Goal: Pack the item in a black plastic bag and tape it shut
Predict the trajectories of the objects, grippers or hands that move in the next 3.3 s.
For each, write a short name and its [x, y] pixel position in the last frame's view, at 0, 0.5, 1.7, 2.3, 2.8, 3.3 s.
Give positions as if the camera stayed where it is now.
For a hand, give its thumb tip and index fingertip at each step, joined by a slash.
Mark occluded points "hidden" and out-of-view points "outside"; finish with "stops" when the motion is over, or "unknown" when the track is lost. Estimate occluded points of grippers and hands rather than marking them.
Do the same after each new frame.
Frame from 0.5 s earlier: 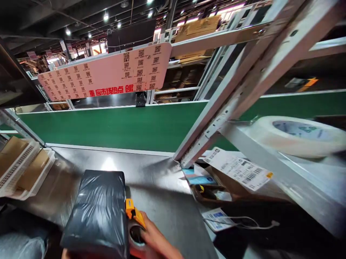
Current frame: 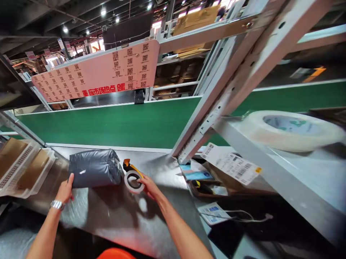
black plastic-wrapped package: [95, 168] [97, 172] [96, 174] [94, 175] [91, 181] [91, 186]
yellow tape dispenser with tape roll: [134, 178] [122, 194] [83, 232] [94, 244] outside [120, 199]
left hand: [74, 175]/[76, 188] [86, 183]/[80, 206] [93, 194]/[94, 172] [93, 194]/[94, 172] [89, 188]/[94, 176] [92, 178]/[99, 167]
right hand: [139, 183]/[133, 174] [125, 195]/[123, 184] [82, 239]/[92, 225] unknown

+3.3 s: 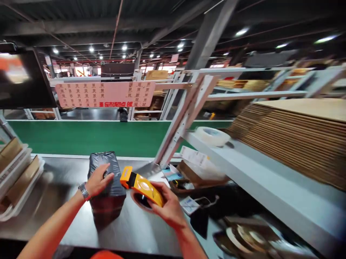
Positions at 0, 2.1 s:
black plastic-wrapped package: [106, 186] [109, 167]
yellow tape dispenser with tape roll: [142, 189] [129, 166]
left hand: [112, 175]/[112, 168] [106, 176]/[108, 161]
right hand: [146, 200]/[147, 185] [129, 174]/[128, 163]

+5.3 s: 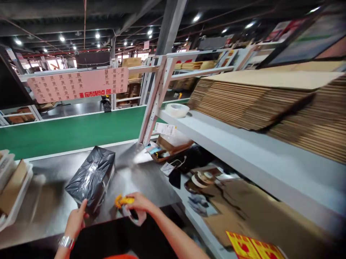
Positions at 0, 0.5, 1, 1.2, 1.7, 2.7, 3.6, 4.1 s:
black plastic-wrapped package: [92, 178] [96, 178] [110, 182] [111, 183] [108, 180] [103, 182] [109, 179] [109, 179]
yellow tape dispenser with tape roll: [129, 208] [143, 162] stops
white shipping label: [165, 129] [165, 129] [165, 129] [165, 129] [165, 129] [165, 129] [152, 140] [145, 147]
left hand: [87, 201]/[89, 213] [72, 184]/[60, 192] unknown
right hand: [127, 208]/[124, 201] [118, 152]/[119, 150] [128, 166]/[122, 164] [136, 195]/[132, 185] [136, 190]/[136, 180] [107, 179]/[114, 169] unknown

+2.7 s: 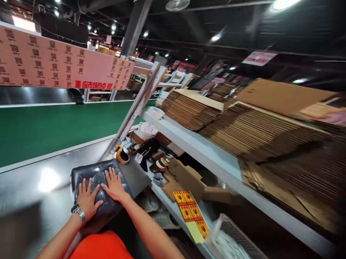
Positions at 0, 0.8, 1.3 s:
black plastic-wrapped package: [100, 191] [107, 186] [107, 186]
white shipping label: [148, 129] [138, 138] [132, 145]
left hand: [101, 200]/[99, 186] [103, 183]/[98, 172] [102, 180]/[97, 169]

